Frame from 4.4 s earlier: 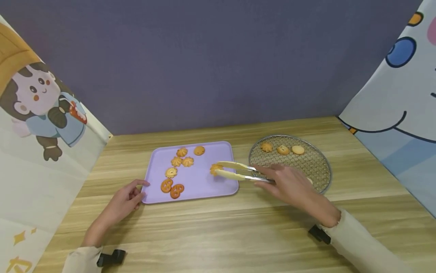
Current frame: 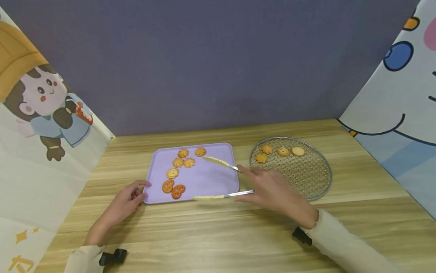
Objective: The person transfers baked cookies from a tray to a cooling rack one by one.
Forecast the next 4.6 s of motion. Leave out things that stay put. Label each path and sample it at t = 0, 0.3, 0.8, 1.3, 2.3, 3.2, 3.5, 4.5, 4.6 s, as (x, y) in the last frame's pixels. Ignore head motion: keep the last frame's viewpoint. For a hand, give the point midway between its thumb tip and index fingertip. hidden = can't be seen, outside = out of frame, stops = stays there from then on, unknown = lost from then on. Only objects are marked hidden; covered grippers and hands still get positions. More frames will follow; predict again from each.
metal tongs with cream tips: (232, 182) (218, 183) (205, 178) (205, 182) (203, 185) (202, 186) (203, 187) (218, 184) (222, 185)
brown pretzel-shaped cookie: (178, 191) (178, 191) (179, 189) (180, 187) (181, 182) (182, 183) (182, 184) (194, 182) (198, 181)
right hand: (238, 184) (222, 185) (211, 181) (211, 185) (208, 187) (208, 188) (208, 189) (224, 187) (229, 187)

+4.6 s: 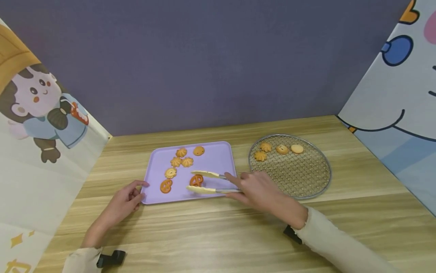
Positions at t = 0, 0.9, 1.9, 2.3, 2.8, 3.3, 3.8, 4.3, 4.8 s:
metal tongs with cream tips: (221, 184) (260, 185) (290, 172) (296, 169) (300, 170) (300, 170) (300, 169) (290, 173) (276, 185)
brown pretzel-shaped cookie: (196, 180) (233, 177) (266, 160) (273, 158) (278, 157) (278, 159) stops
right hand: (227, 187) (267, 188) (299, 177) (306, 175) (309, 174) (311, 175) (310, 174) (298, 179) (284, 188)

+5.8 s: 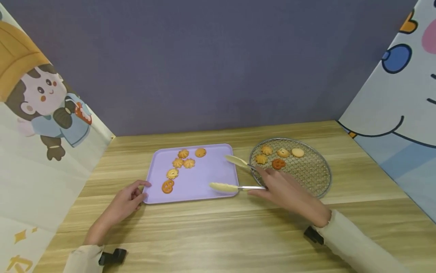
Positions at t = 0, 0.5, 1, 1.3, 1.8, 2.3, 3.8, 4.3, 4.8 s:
metal tongs with cream tips: (246, 177) (232, 168) (224, 160) (219, 159) (217, 159) (223, 159) (249, 170) (268, 176) (287, 174)
round golden cookie: (200, 152) (200, 152) (200, 152) (200, 152) (200, 152) (201, 158) (218, 167) (234, 170) (253, 164)
right hand: (254, 180) (240, 174) (230, 170) (227, 169) (224, 168) (230, 162) (257, 173) (277, 180) (297, 179)

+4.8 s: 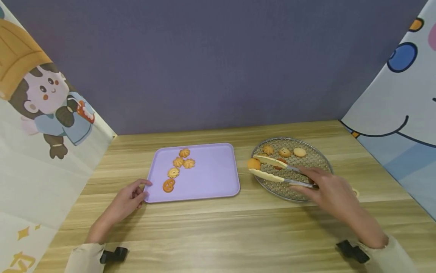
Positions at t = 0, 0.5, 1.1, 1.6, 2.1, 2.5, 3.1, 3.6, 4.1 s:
metal tongs with cream tips: (288, 174) (305, 173) (322, 172) (327, 172) (327, 175) (328, 175) (323, 174) (307, 177) (288, 177)
round golden cookie: (254, 164) (271, 159) (288, 158) (296, 159) (297, 162) stops
right hand: (298, 179) (315, 177) (333, 177) (338, 177) (338, 180) (339, 181) (333, 179) (317, 182) (298, 179)

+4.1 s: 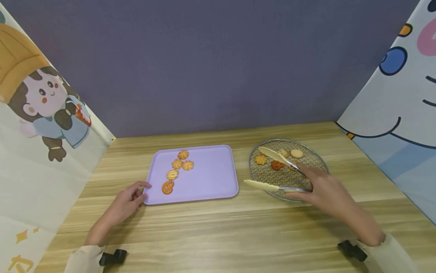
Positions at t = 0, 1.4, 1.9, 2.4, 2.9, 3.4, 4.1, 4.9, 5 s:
metal tongs with cream tips: (286, 177) (222, 169) (213, 167) (209, 167) (208, 167) (208, 167) (209, 168) (211, 169) (213, 170)
right hand: (295, 179) (228, 172) (219, 172) (215, 172) (214, 172) (214, 172) (214, 172) (217, 172) (219, 173)

